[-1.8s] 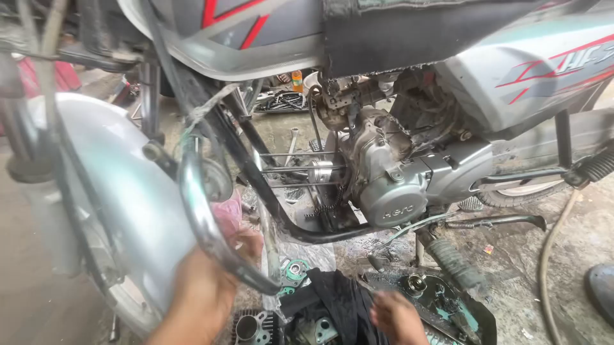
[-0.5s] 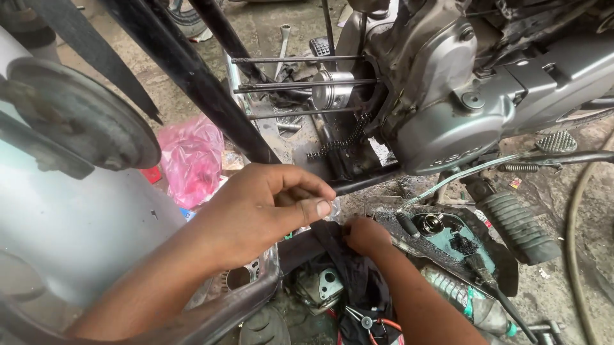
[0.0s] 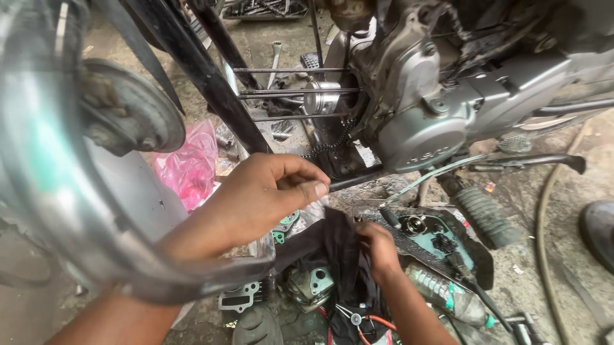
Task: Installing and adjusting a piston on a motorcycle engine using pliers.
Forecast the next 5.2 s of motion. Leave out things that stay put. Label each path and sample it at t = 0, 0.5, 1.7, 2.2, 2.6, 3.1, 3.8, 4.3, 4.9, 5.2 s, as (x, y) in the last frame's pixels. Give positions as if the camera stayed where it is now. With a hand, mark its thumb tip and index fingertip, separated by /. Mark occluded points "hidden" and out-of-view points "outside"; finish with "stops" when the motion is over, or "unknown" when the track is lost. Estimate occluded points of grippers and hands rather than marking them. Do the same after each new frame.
small wire circlip: (325, 198) (331, 180) (349, 120) (349, 119) (343, 123) hidden hidden hidden hidden hidden
left hand: (323, 192)/(323, 189) (329, 173)/(330, 171) (355, 122)/(339, 98) (354, 132)/(340, 110) (338, 136)/(330, 111) (230, 143)/(225, 139) (303, 103)/(317, 56) (316, 104)/(324, 74) (321, 105)/(329, 79) (319, 105)/(331, 79)
right hand: (359, 231)/(352, 228) (497, 286)/(494, 283) (358, 121)/(356, 115) (354, 125)/(349, 120) (353, 125)/(349, 119) (336, 121)/(336, 112) (329, 107)/(333, 102) (327, 104)/(331, 98) (338, 102)/(341, 87) (345, 96)/(346, 90)

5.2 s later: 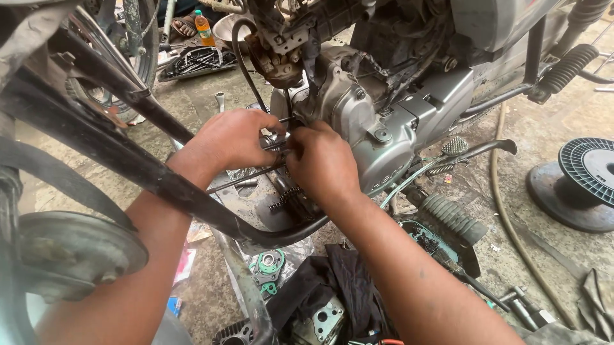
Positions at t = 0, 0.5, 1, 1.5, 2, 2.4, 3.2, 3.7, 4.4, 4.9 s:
left hand: (273, 163)/(278, 134) (275, 163)/(280, 137) (276, 161)/(282, 135) (276, 161)/(281, 133) (266, 164)/(284, 128) (267, 166)/(285, 131) (264, 165)/(281, 132) (266, 166)/(284, 131) (223, 135)/(217, 106) (301, 323)/(265, 285)
right hand: (294, 152)/(294, 145) (292, 148)/(290, 141) (430, 214)/(442, 211) (316, 175)/(314, 163) (285, 160)/(291, 157) (282, 161)/(287, 158) (283, 163)/(288, 157) (285, 160)/(292, 154) (286, 166)/(297, 163) (486, 171)/(515, 162)

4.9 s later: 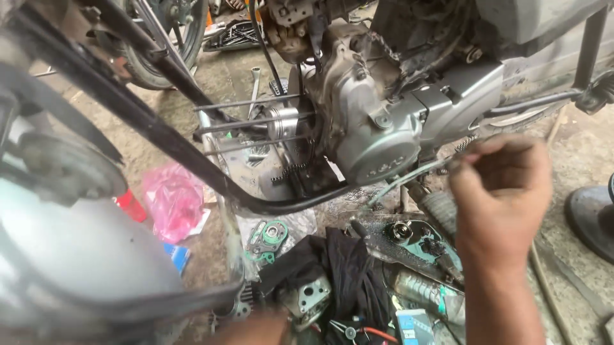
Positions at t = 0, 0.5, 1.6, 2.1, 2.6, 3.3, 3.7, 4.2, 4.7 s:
black cloth rag: (338, 268) (349, 290) (346, 240) (355, 241) (358, 256) (323, 235) stops
left hand: (280, 288)/(255, 250) (310, 266)/(314, 268) (328, 150)/(323, 130) (365, 124)/(322, 121) (374, 155)/(330, 136) (280, 156)/(267, 148) (289, 143)/(266, 132) (288, 137)/(264, 128) (286, 133)/(266, 122)
right hand: (451, 162)/(476, 154) (533, 181)/(569, 175) (512, 193)/(545, 176) (487, 193)/(513, 180) (453, 202)/(469, 184) (299, 139)/(304, 134) (293, 132)/(296, 129) (289, 129)/(294, 126) (292, 127)/(298, 122)

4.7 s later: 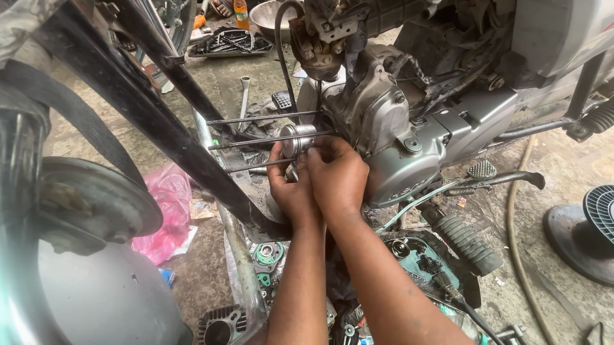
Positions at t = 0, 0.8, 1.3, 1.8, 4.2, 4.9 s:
orange-handled pliers: (350, 331) (350, 331) (350, 331) (350, 331) hidden (331, 193)
silver piston: (298, 139) (300, 143) (299, 143) (298, 144) (290, 147) (295, 153)
left hand: (304, 155)/(281, 142) (309, 158)/(280, 144) (309, 163)/(283, 145) (311, 161)/(281, 145) (310, 160)/(287, 148) (301, 170)/(280, 157)
right hand: (313, 150)/(318, 144) (324, 169)/(327, 147) (330, 163)/(332, 142) (330, 159)/(335, 141) unknown

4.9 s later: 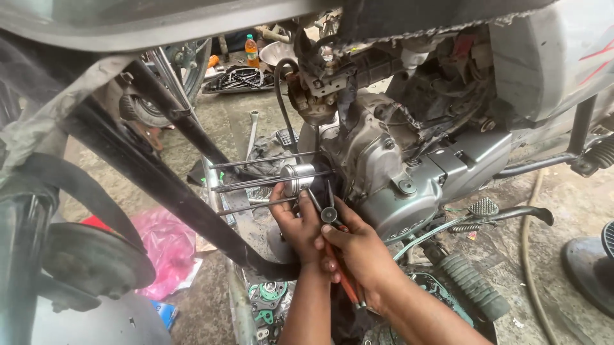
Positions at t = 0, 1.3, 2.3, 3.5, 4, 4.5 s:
orange-handled pliers: (329, 217) (331, 204) (336, 202) hidden hidden hidden
silver piston: (298, 178) (303, 171) (305, 170) (305, 169) (308, 167) (302, 171)
left hand: (302, 195)/(284, 184) (308, 186)/(288, 177) (310, 185)/(290, 174) (310, 185)/(291, 174) (315, 184)/(294, 174) (310, 187)/(290, 175)
right hand: (327, 230)/(332, 199) (323, 219)/(336, 182) (333, 211)/(332, 189) unknown

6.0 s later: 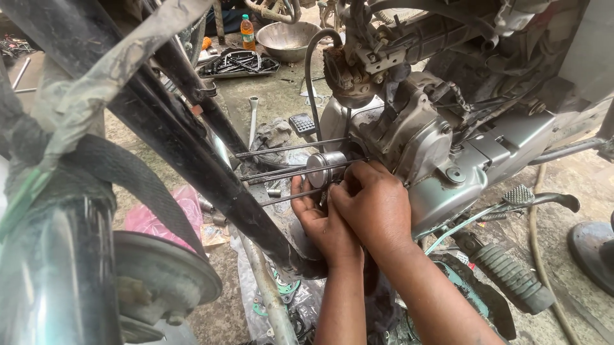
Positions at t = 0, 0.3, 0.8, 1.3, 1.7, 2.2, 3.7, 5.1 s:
left hand: (332, 187)/(299, 175) (326, 189)/(320, 197) (331, 197)/(341, 190) (326, 194)/(340, 187) (318, 197)/(313, 195) (324, 198)/(314, 197) (332, 186)/(305, 180) (331, 182)/(303, 172)
right hand: (339, 189)/(350, 185) (337, 186)/(351, 179) (342, 194)/(349, 182) (342, 188)/(348, 181) (346, 184)/(350, 180) (347, 182)/(348, 180) (347, 180)/(347, 175) (357, 178)/(356, 159)

